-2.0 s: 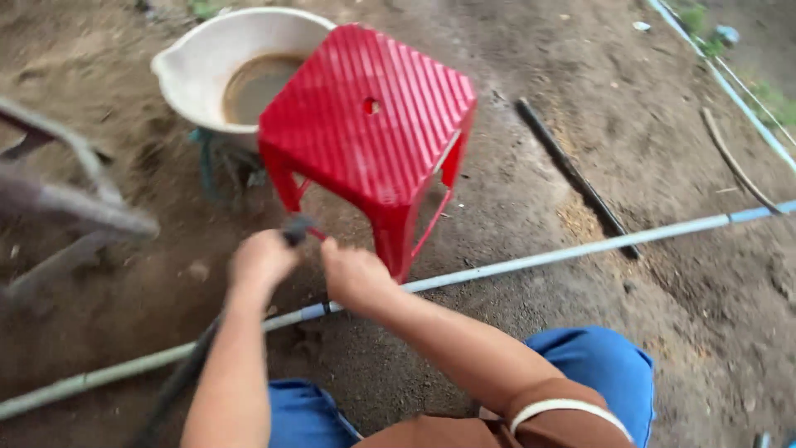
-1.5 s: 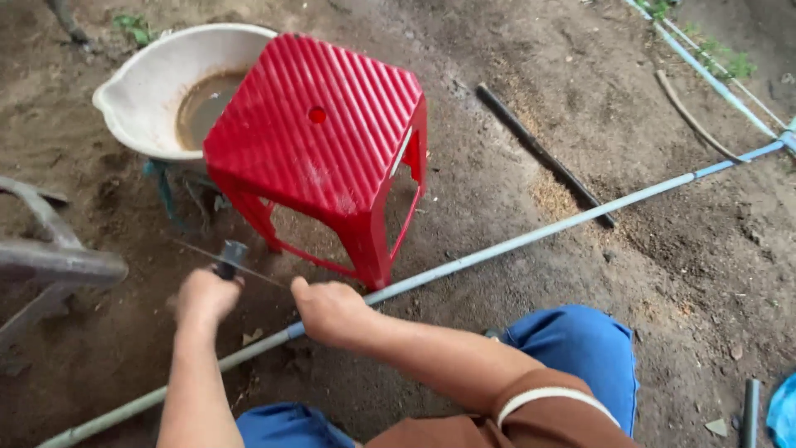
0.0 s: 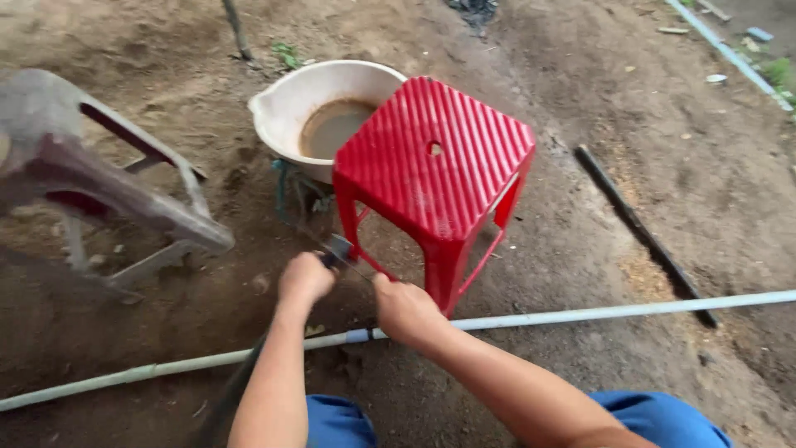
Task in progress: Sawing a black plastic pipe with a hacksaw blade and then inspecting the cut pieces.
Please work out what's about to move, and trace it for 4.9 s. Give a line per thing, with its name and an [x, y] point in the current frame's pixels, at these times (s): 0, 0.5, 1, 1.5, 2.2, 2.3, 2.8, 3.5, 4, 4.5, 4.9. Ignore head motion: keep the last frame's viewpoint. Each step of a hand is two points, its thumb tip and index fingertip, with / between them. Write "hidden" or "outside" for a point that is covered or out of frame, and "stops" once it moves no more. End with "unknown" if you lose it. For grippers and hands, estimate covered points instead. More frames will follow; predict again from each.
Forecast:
black plastic pipe: [264, 346] [258, 352] [298, 339] [267, 372] [256, 354] [255, 352] [241, 358] [224, 361] [230, 364] [230, 371] [232, 356]
hacksaw blade with black grip: [338, 253] [335, 237] [325, 233] [330, 247] [313, 242] [307, 237] [312, 239] [333, 262] [343, 279] [341, 279] [336, 261]
left hand: [328, 274]/[324, 272] [343, 283]/[345, 277] [354, 275]/[355, 276] [339, 278]/[337, 281] [326, 275]/[328, 269] [325, 276]/[328, 270] [316, 276]/[319, 274] [324, 287]/[323, 285] [314, 289]/[310, 289] [313, 292]/[310, 292] [322, 286]/[319, 284]
right hand: [390, 298]/[388, 297] [380, 289]/[377, 285] [330, 378]/[300, 292] [312, 442]/[282, 417] [348, 296]/[366, 258] [346, 297]/[361, 264] [353, 288]/[356, 287] [354, 293]/[364, 318] [362, 311]/[373, 333] [366, 313]/[375, 336] [362, 298]/[371, 319]

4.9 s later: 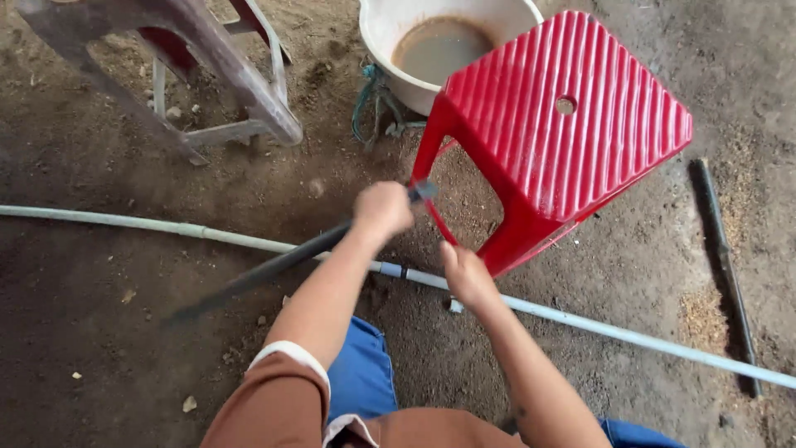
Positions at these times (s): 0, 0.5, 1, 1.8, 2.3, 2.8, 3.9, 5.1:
hacksaw blade with black grip: [425, 202] [432, 194] [425, 208] [417, 219] [418, 211] [415, 212] [416, 203] [424, 198]
left hand: [403, 221]/[399, 218] [412, 225]/[409, 221] [398, 215]/[394, 212] [383, 204]/[383, 199] [389, 197]/[382, 192] [386, 194]/[378, 188] [391, 204]/[388, 202] [411, 221]/[411, 219]
right hand: [440, 248]/[437, 271] [435, 235]/[432, 254] [439, 246]/[435, 264] [442, 262]/[438, 279] [449, 262]/[445, 279] [451, 264]/[447, 282] [439, 255]/[435, 267] [440, 240]/[440, 259]

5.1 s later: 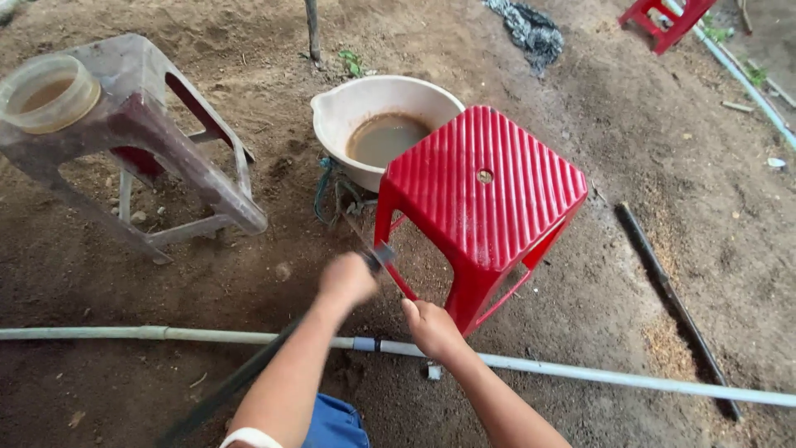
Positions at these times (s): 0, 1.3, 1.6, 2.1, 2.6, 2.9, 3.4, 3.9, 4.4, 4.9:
black plastic pipe: [279, 343] [280, 335] [269, 345] [286, 337] [285, 328] [272, 351] [273, 338] [290, 330] [283, 322] [268, 331]
hacksaw blade with black grip: [382, 263] [394, 269] [390, 280] [399, 272] [395, 260] [386, 280] [387, 285] [387, 270] [387, 278] [381, 275]
left hand: [373, 286]/[374, 284] [378, 293]/[377, 293] [363, 285]/[361, 286] [381, 299]/[379, 294] [383, 297]/[380, 291] [360, 286]/[358, 285] [362, 288]/[361, 284] [371, 288]/[371, 286] [362, 278]/[358, 275] [352, 275]/[346, 272]
right hand: [402, 300]/[406, 318] [405, 294]/[406, 324] [407, 306]/[409, 333] [406, 301]/[406, 322] [397, 290]/[400, 312] [400, 309]/[405, 330] [401, 317]/[404, 336] [404, 301]/[406, 319] [398, 311]/[402, 332] [397, 308]/[399, 325]

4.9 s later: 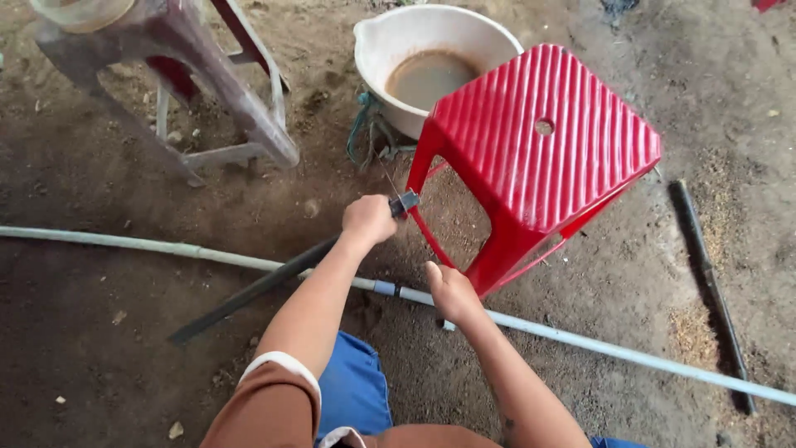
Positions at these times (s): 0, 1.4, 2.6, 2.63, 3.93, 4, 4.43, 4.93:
black plastic pipe: [298, 268] [303, 292] [314, 273] [306, 279] [398, 280] [399, 280] [383, 285] [375, 290]
left hand: [386, 226]/[379, 222] [390, 240]/[387, 239] [399, 232]/[396, 233] [394, 229]/[391, 231] [428, 265]/[423, 269] [428, 273]/[417, 269] [281, 228]/[262, 206] [221, 359]/[234, 361]
right hand: [428, 264]/[426, 282] [436, 265]/[434, 292] [429, 259]/[426, 283] [429, 264]/[427, 287] [433, 273]/[434, 292] [432, 276]/[434, 289] [429, 285]/[434, 289] [418, 288]/[425, 300]

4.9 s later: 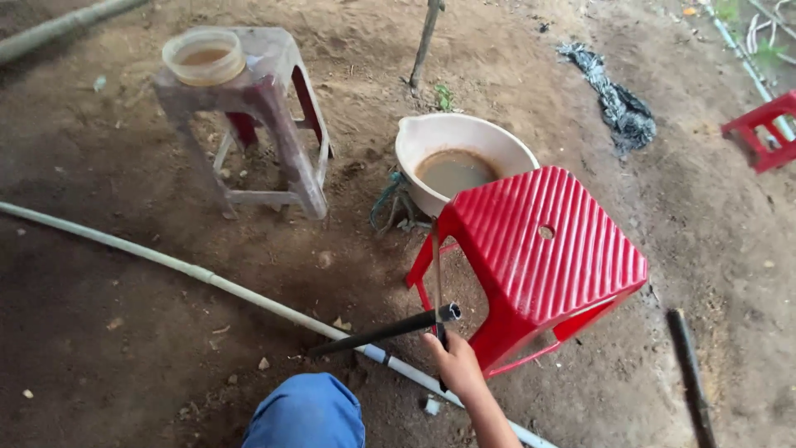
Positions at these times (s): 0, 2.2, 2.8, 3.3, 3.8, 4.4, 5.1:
black plastic pipe: [386, 331] [389, 324] [394, 323] [410, 330] [338, 319] [323, 304] [339, 335]
hacksaw blade with black grip: [438, 292] [439, 284] [437, 287] [439, 293] [456, 254] [471, 241] [491, 237]
right hand: [427, 336]/[432, 350] [428, 333]/[431, 339] [425, 331]/[427, 336] [437, 333]/[438, 335] [444, 333]/[450, 306] [466, 336]/[452, 316] [470, 316]/[479, 296]

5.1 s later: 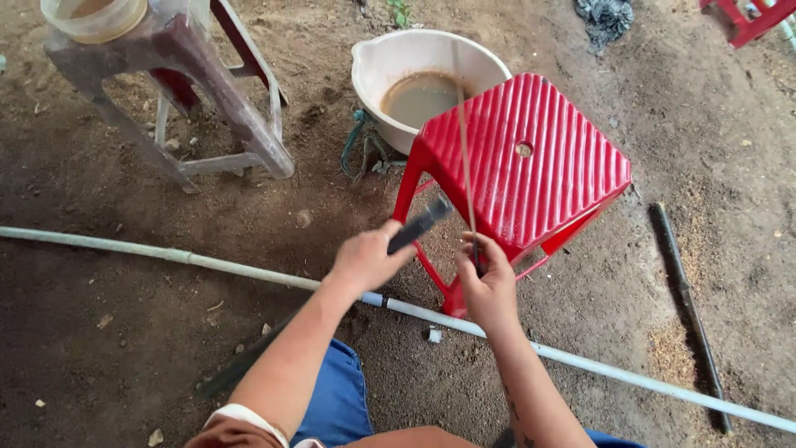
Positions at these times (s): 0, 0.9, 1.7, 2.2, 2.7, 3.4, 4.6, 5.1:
black plastic pipe: [323, 299] [394, 292] [391, 301] [361, 325] [299, 309] [275, 306] [272, 310] [282, 308]
hacksaw blade with black grip: [468, 172] [457, 173] [467, 169] [476, 223] [418, 220] [399, 241] [407, 254] [416, 246]
left hand: [410, 248]/[401, 237] [447, 267]/[432, 282] [438, 259]/[432, 284] [431, 275]/[424, 270] [400, 255]/[391, 247] [369, 251]/[368, 249] [367, 263]/[364, 261] [384, 264]/[384, 261]
right hand: [456, 259]/[462, 236] [445, 259]/[455, 241] [434, 267]/[450, 254] [462, 264]/[466, 253] [438, 285]/[438, 264] [425, 291]/[425, 286] [433, 307]/[433, 301] [443, 295]/[445, 291]

